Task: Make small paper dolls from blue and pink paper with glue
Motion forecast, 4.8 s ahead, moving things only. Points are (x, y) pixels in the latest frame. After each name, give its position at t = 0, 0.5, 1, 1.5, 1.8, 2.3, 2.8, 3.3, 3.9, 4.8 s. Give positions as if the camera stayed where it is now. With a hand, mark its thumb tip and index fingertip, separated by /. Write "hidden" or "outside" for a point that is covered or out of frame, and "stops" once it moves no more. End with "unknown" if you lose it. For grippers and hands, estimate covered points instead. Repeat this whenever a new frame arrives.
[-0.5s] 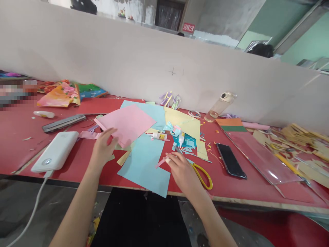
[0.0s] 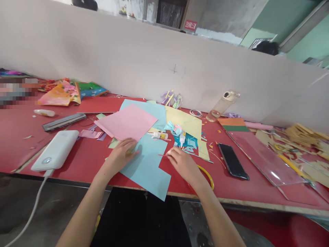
red and yellow scissors: (204, 176) (204, 176) (204, 176) (204, 176) (204, 176) (204, 176) (204, 176) (204, 176) (191, 170) (185, 201)
short pink paper strip: (164, 155) (184, 130) (189, 130) (167, 158) (172, 159) (170, 167) (169, 166) (161, 181) (160, 174) (160, 170)
small blue and pink paper doll: (175, 129) (176, 130) (180, 138) (161, 171) (159, 169) (153, 169) (148, 155) (146, 151) stops
left hand: (139, 150)/(138, 143) (145, 164)/(147, 154) (139, 151)/(142, 147) (160, 163)/(159, 163) (153, 161)/(154, 161) (150, 162)/(150, 156) (149, 148)/(152, 146) (158, 164)/(161, 169) (158, 170)/(160, 166) (161, 171)/(161, 158)
right hand: (169, 155)/(166, 157) (179, 131)/(181, 132) (183, 131)/(182, 132) (160, 161)/(159, 161) (173, 157)/(167, 154) (171, 168)/(169, 161) (168, 167)/(173, 159) (163, 173)/(159, 175) (197, 179)/(193, 170) (176, 209)/(180, 185)

